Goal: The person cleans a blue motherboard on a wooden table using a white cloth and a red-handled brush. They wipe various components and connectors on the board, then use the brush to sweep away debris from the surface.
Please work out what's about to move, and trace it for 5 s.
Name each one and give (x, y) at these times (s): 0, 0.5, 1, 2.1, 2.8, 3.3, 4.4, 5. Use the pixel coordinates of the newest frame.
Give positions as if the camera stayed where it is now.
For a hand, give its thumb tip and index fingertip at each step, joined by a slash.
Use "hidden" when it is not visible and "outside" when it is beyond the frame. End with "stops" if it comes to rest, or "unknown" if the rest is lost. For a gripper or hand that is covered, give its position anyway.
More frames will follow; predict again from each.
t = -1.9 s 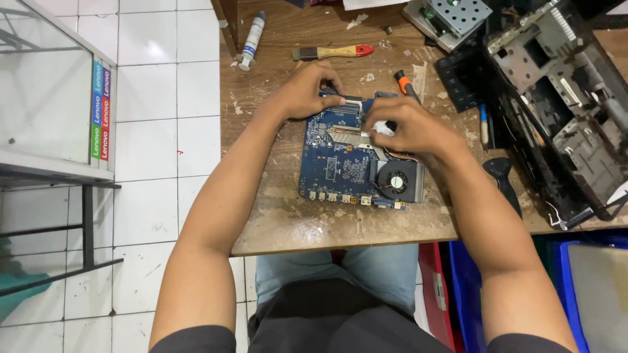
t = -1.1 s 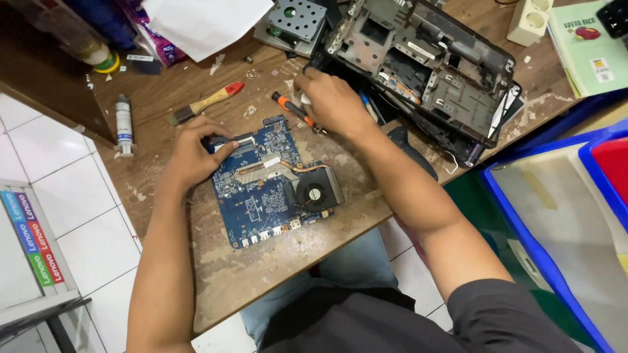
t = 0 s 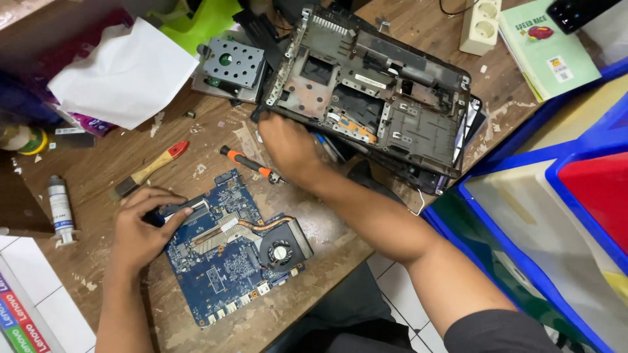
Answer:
white cloth: (259, 136) (258, 130) (256, 131) (233, 189) (223, 209) (230, 232) (264, 236) (268, 233)
right hand: (282, 131)/(272, 134) (285, 134)/(273, 150) (286, 135)/(267, 122) (222, 203)/(213, 192) (231, 214)/(201, 202) (234, 225)/(223, 233) (270, 234)/(261, 238) (272, 230)/(263, 234)

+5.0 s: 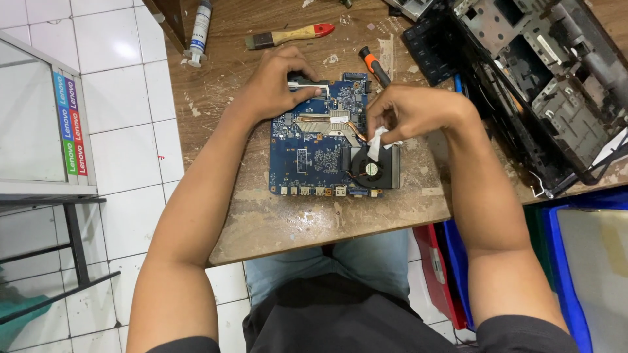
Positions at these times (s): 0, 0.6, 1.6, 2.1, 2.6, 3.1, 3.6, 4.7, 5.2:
blue motherboard with fan: (329, 139) (328, 140) (329, 128) (330, 129) (337, 120) (319, 90) (313, 78) (316, 73) (316, 73)
white cloth: (377, 143) (396, 138) (389, 114) (397, 116) (392, 123) (388, 109) hidden hidden (389, 121)
left hand: (323, 95)/(315, 83) (321, 94)/(314, 84) (349, 183)/(327, 172) (342, 181)/(328, 173) (346, 176)/(334, 174) (341, 134)/(328, 133) (335, 122)/(333, 123) (337, 114)/(333, 109) (324, 126)/(327, 119)
right hand: (382, 143)/(372, 142) (398, 141)/(390, 140) (392, 119)/(386, 112) (403, 124)/(403, 113) (378, 134)/(375, 117) (363, 129)/(362, 112) (342, 123)/(334, 112) (341, 116)/(337, 112) (370, 108)/(369, 92)

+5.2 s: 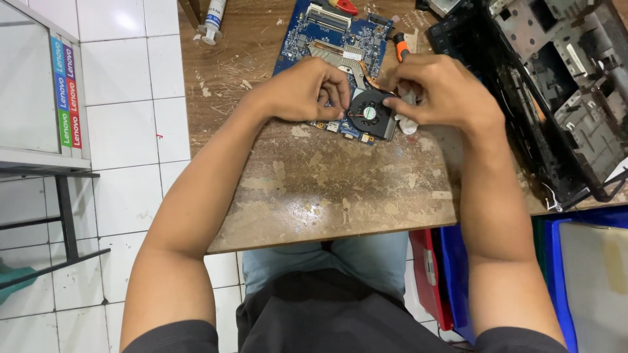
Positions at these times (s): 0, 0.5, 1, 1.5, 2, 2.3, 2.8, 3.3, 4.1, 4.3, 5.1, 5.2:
white cloth: (406, 121) (415, 100) (359, 103) (361, 108) (373, 96) (387, 84) (386, 98) (349, 115) (373, 111) (381, 95) (407, 112) (403, 115)
left hand: (339, 120)/(344, 113) (340, 105)/(348, 96) (345, 107)/(338, 95) (350, 110)/(339, 98) (350, 115)/(353, 105) (363, 115)/(363, 105) (358, 106)/(361, 102) (351, 100)/(355, 94) (349, 100)/(354, 93) (349, 100)/(354, 93) (345, 103)/(353, 94) (346, 104)/(353, 96)
right hand: (388, 105)/(389, 88) (416, 117)/(407, 108) (356, 110)/(361, 104) (355, 116)/(359, 109) (373, 108)/(361, 84) (379, 93)/(378, 80) (379, 109)/(379, 94) (351, 117)/(346, 116) (366, 120)/(365, 115) (376, 97)/(378, 96) (406, 119)/(399, 114) (403, 124)/(399, 117)

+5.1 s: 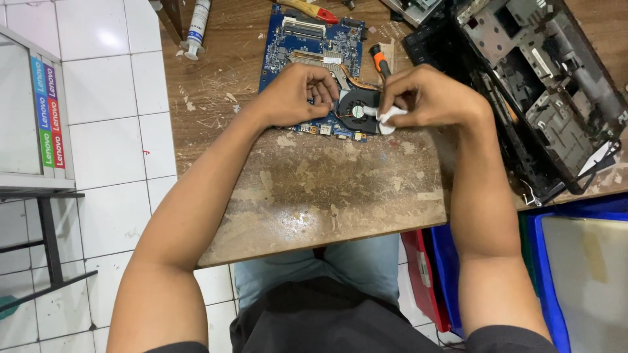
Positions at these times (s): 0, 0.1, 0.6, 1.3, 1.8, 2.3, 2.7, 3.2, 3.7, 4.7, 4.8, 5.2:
blue motherboard with fan: (316, 64) (318, 64) (321, 67) (318, 64) (314, 66) (312, 66) (312, 66) (314, 69) (316, 73) (318, 108) (319, 116) (308, 119)
white cloth: (389, 118) (385, 120) (389, 94) (382, 102) (374, 118) (330, 132) (328, 130) (365, 92) (373, 91) (355, 99) (346, 113) (348, 105)
left hand: (329, 111)/(335, 103) (329, 112)/(336, 105) (328, 114)/(336, 105) (330, 112)/(336, 103) (330, 111)/(335, 104) (337, 109)/(336, 102) (336, 109)/(336, 102) (337, 113)/(336, 103) (333, 122)/(336, 109) (322, 167)/(323, 161) (329, 148)/(314, 149) (320, 69)/(298, 82)
right hand: (388, 124)/(381, 120) (385, 129)/(381, 123) (389, 105)/(385, 96) (380, 109)/(378, 105) (375, 126)/(371, 117) (328, 140)/(325, 131) (324, 136)/(325, 131) (361, 92)/(368, 88) (365, 90)/(360, 76) (346, 106)/(346, 96) (339, 122)/(337, 114) (341, 110)/(338, 104)

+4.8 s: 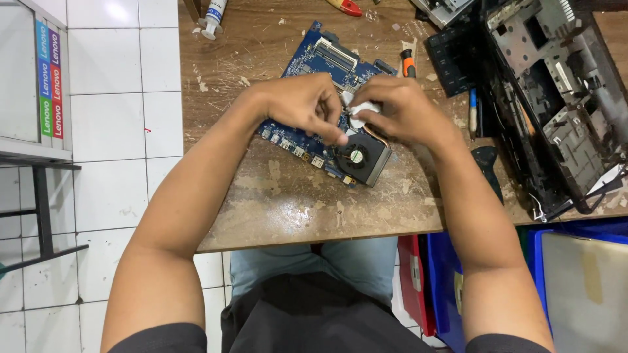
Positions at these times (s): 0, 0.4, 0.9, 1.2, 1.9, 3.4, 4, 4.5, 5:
blue motherboard with fan: (336, 110) (323, 112) (325, 111) (327, 111) (329, 108) (329, 115) (330, 113) (328, 121) (325, 137)
white cloth: (362, 110) (365, 102) (394, 66) (403, 63) (405, 69) (398, 47) stops
orange and black screwdriver: (408, 65) (408, 65) (408, 65) (408, 65) (408, 65) (428, 68) (459, 28) (435, 41) (418, 49)
left hand: (343, 144)/(327, 143) (341, 62)/(316, 73) (339, 81)/(331, 76) (341, 86)/(335, 79) (339, 88)/(334, 81) (336, 72)/(333, 61) (336, 76)/(333, 38) (336, 91)/(338, 38) (334, 65)/(331, 62)
right hand: (354, 118)/(353, 109) (357, 106)/(354, 100) (393, 68)/(392, 57) (401, 70)/(403, 41) (405, 71)/(402, 62) (419, 91)/(432, 86) (444, 41)/(453, 36) (426, 46)/(449, 14) (406, 54)/(441, 4)

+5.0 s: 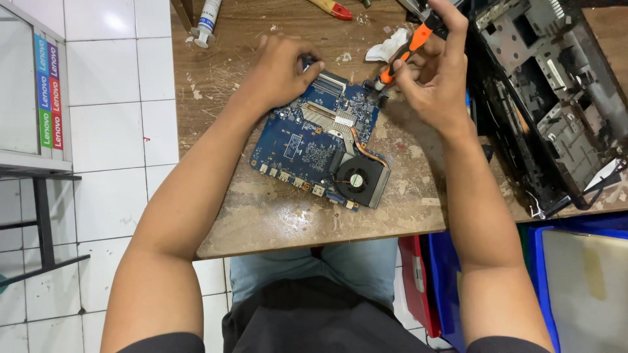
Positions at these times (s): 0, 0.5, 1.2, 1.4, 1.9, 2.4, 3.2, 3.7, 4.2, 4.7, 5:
orange and black screwdriver: (407, 51) (409, 61) (419, 112) (409, 120) (417, 138) (417, 138) (417, 138) hidden hidden hidden hidden
red-tipped wooden brush: (328, 6) (328, 6) (328, 6) (328, 6) (328, 6) (331, 2) (402, 62) (395, 58) (429, 68) (335, 77) (325, 84)
left hand: (327, 69)/(324, 66) (327, 75)/(317, 62) (328, 91)/(321, 63) (328, 91)/(322, 64) (312, 33)/(314, 18) (303, 7)/outside (341, 66)/(331, 46) (321, 77)/(306, 76) (320, 45)/(300, 65) (325, 49)/(304, 68) (325, 47)/(300, 64)
right hand: (397, 56)/(429, 6) (400, 60)/(415, 24) (409, 106)/(424, 87) (395, 98)/(412, 88) (387, 82)/(398, 76) (383, 80)/(384, 75) (363, 95)/(359, 89) (356, 78)/(355, 82) (378, 69)/(383, 60) (329, 76)/(333, 68) (328, 79)/(334, 68)

